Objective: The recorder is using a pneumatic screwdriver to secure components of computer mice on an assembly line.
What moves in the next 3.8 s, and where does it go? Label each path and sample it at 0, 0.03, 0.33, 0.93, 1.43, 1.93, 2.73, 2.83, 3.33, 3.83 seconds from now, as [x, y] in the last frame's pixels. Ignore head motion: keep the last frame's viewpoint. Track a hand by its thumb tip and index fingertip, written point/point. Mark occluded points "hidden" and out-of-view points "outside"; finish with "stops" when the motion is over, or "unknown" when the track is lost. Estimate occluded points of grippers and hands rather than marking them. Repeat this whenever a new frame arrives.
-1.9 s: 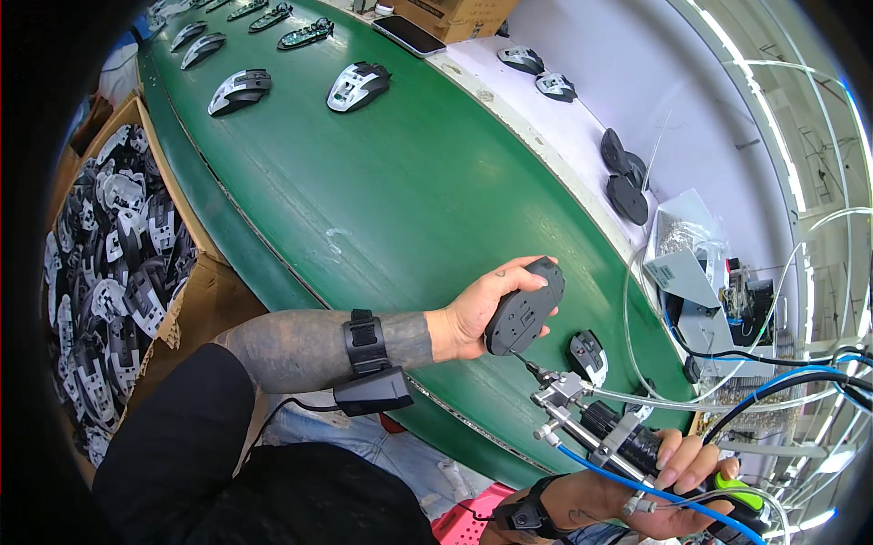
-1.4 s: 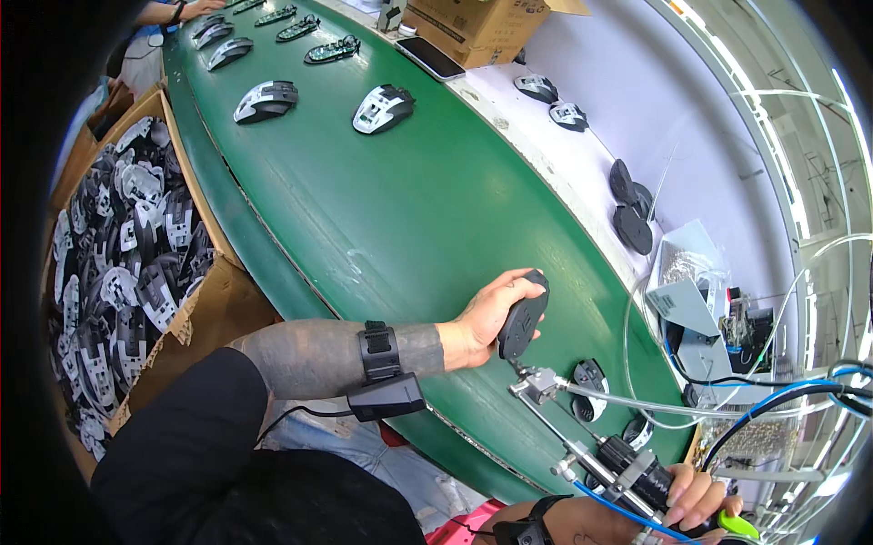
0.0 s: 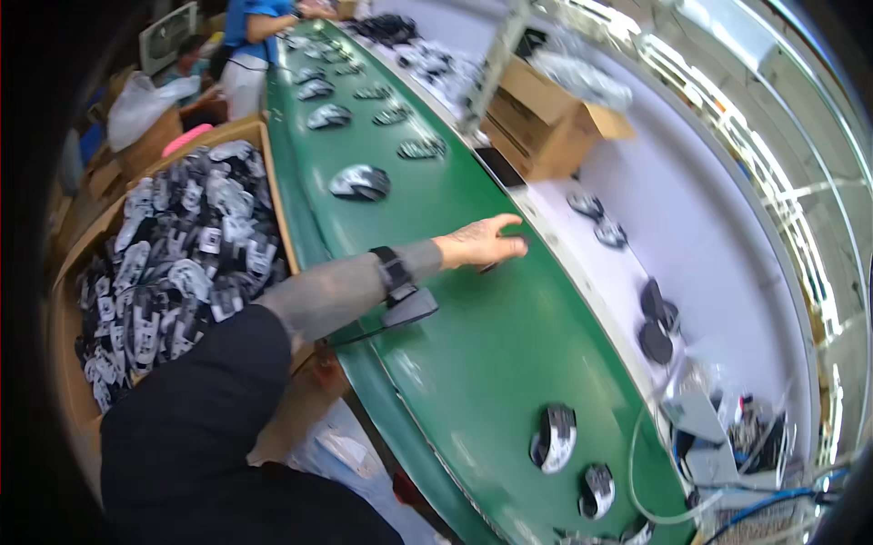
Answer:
pneumatic screwdriver: hidden hidden [635, 540] [649, 522] [649, 527] [652, 520] [623, 538] [614, 529] [609, 526] [619, 544]
black and silver computer mouse: [491, 255] [524, 268] [577, 399] [554, 434] [553, 440] [551, 444] [553, 408] [553, 409] [555, 415] [549, 403]
left hand: [517, 251]/[522, 238] [537, 253]/[540, 250] [576, 382]/[596, 376] [574, 417]/[589, 417] [576, 422]/[590, 427] [573, 423]/[584, 431] [571, 386]/[576, 384] [568, 383]/[578, 384] [571, 388]/[588, 391] [565, 378]/[567, 373]

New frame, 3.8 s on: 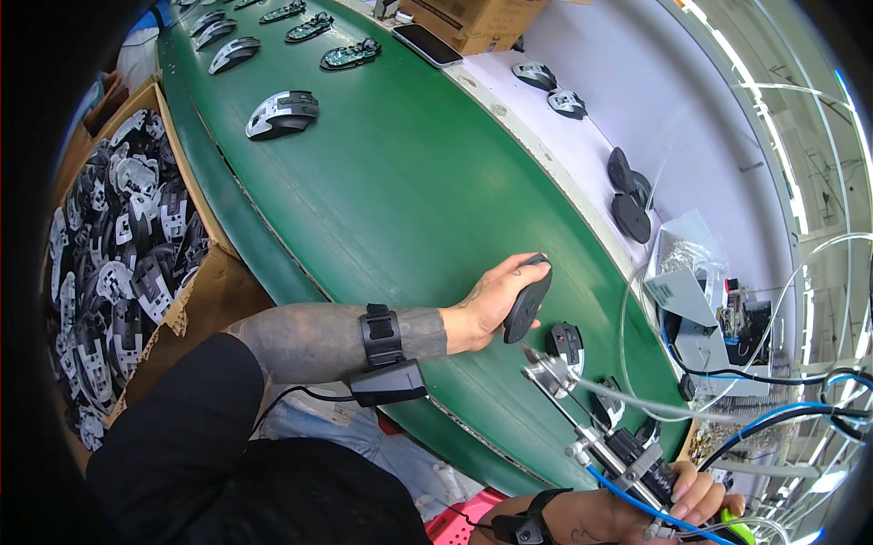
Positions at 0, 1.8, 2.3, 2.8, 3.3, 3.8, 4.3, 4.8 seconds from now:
pneumatic screwdriver: [638, 466] hidden hidden hidden hidden hidden hidden [708, 471]
black and silver computer mouse: [527, 298] [557, 356] stops
black and silver computer mouse: [282, 114] [282, 114] [369, 51] [388, 63] [386, 154] [389, 163] [326, 17] [466, 125]
left hand: [540, 267]/[540, 260] [401, 205]/[415, 168] [374, 73]/[380, 37] [385, 90]/[389, 57] [383, 169]/[398, 126] [405, 190]/[422, 146] [337, 35]/[328, 13] [437, 126]/[458, 109]
right hand: outside/[747, 499] [699, 486]/[672, 468] [697, 458]/[674, 440] unknown

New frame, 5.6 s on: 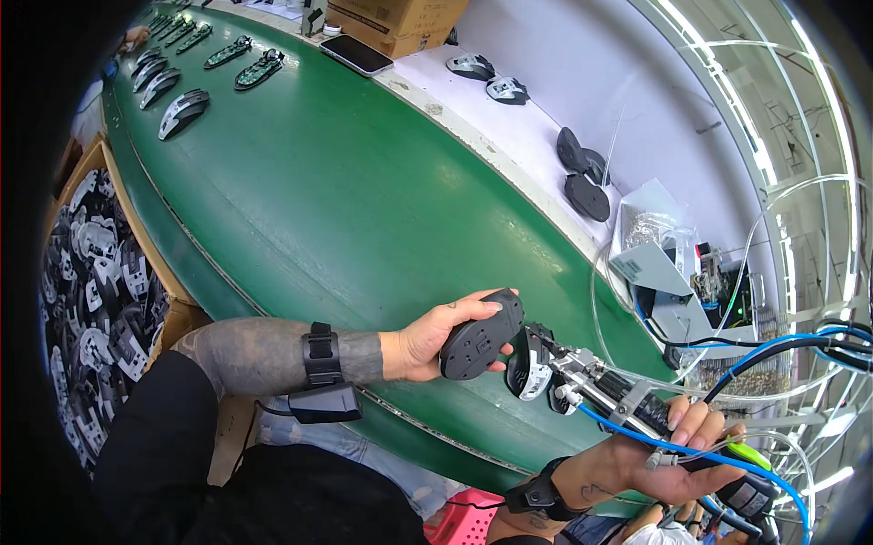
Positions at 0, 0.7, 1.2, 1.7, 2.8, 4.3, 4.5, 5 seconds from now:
pneumatic screwdriver: [641, 409] [642, 425] [632, 405] [621, 444] [593, 435] hidden hidden hidden
black and silver computer mouse: [482, 334] [478, 334] [486, 354] [476, 301] [477, 314] [495, 353] stops
black and silver computer mouse: [183, 113] [183, 113] [183, 113] [183, 113] [183, 113] [282, 64] [292, 69] [296, 72]
left hand: [496, 305]/[517, 297] [495, 307]/[508, 299] [502, 326]/[519, 318] [491, 270]/[502, 265] [492, 281]/[501, 274] [294, 75]/[295, 53] [300, 82]/[299, 64] [304, 88]/[305, 70]
right hand: [736, 472]/[741, 421] [738, 494]/[744, 445] [736, 475]/[742, 422] [725, 516]/[737, 461] [717, 521]/[732, 458] unknown

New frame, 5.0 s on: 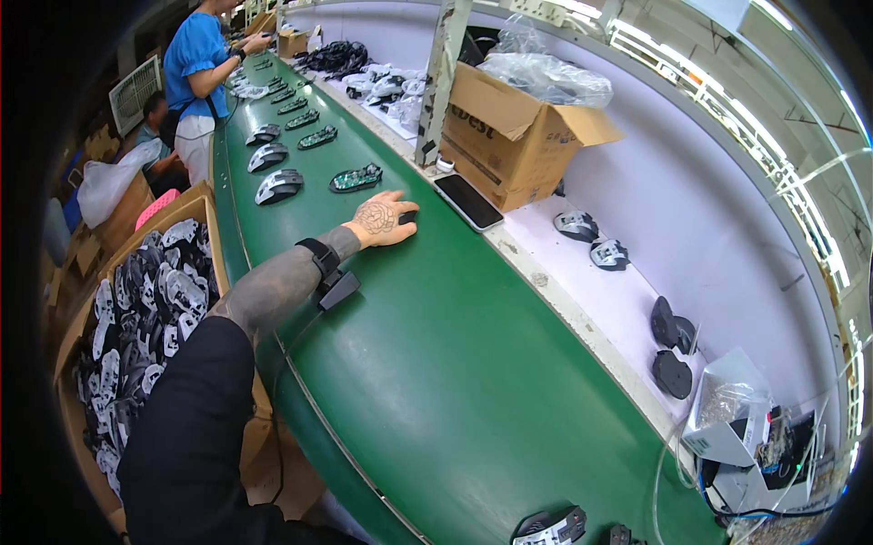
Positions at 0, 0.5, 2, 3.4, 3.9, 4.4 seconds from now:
black and silver computer mouse: [404, 218] [386, 240] [386, 240] [527, 536] [528, 527] [531, 526]
left hand: [411, 228]/[413, 206] [376, 199]/[368, 174] [420, 231]/[414, 204] [555, 502]/[581, 491] [553, 496]/[572, 489] [554, 501]/[573, 490]

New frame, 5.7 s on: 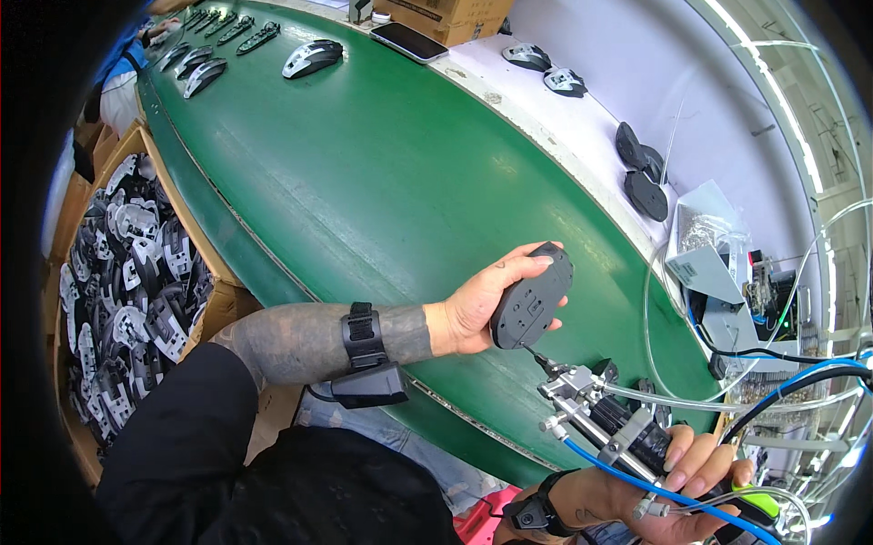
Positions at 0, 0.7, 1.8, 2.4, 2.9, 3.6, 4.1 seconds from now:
pneumatic screwdriver: [636, 436] [634, 449] hidden [708, 444] [699, 416] [678, 498] [667, 506]
black and silver computer mouse: [531, 296] [529, 311] [596, 389] stops
black and silver computer mouse: [312, 59] [312, 59] [312, 59] [573, 225] [537, 349] [547, 341] [547, 339]
left hand: [545, 258]/[563, 252] [544, 277]/[556, 269] [418, 66]/[404, 33] [552, 189]/[563, 167] [532, 269]/[550, 266] [539, 255]/[561, 253] [536, 258]/[555, 256]
right hand: [729, 531]/[755, 468] outside/[763, 492] [728, 489]/[705, 476] [710, 420]/[689, 414] [689, 398]/[706, 377] [670, 495]/[682, 469] [635, 529]/[655, 476]

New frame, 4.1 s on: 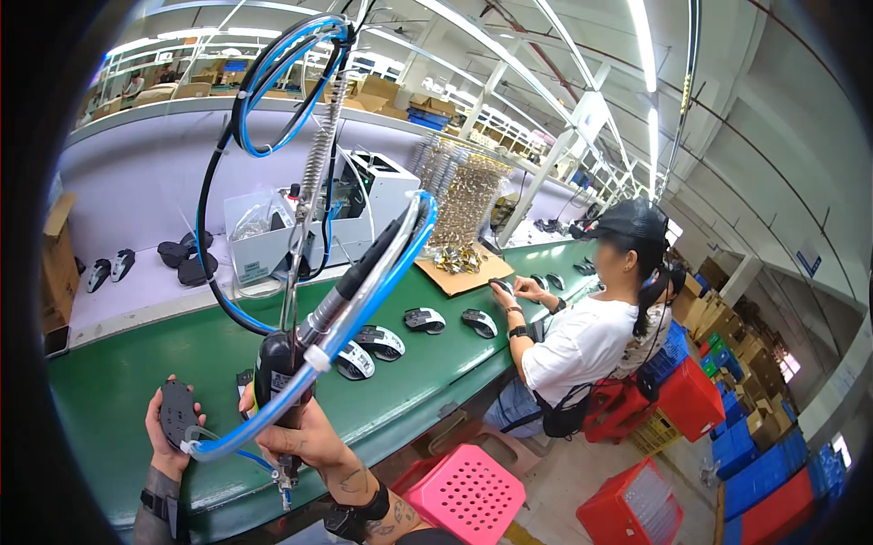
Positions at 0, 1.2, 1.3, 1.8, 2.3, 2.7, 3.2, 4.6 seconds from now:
pneumatic screwdriver: [282, 395] [274, 394] [268, 389] [247, 352] [231, 362] [243, 364] [229, 366] [195, 401]
black and silver computer mouse: [179, 416] [183, 418] [183, 419] [165, 425] [155, 424] [165, 424] [166, 427] [133, 412]
left hand: [160, 388]/[172, 373] [169, 393]/[182, 382] [168, 395]/[182, 383] [181, 406]/[197, 390] [179, 404]/[193, 388] [186, 404]/[198, 392] [188, 408]/[203, 392] [151, 391]/[162, 373]
right hand: [258, 434]/[243, 398] [246, 439]/[237, 400] [243, 435]/[231, 397] [288, 312]/[265, 280] [256, 316]/[241, 286] [280, 319]/[260, 286] [257, 324]/[248, 291] [222, 362]/[197, 316]

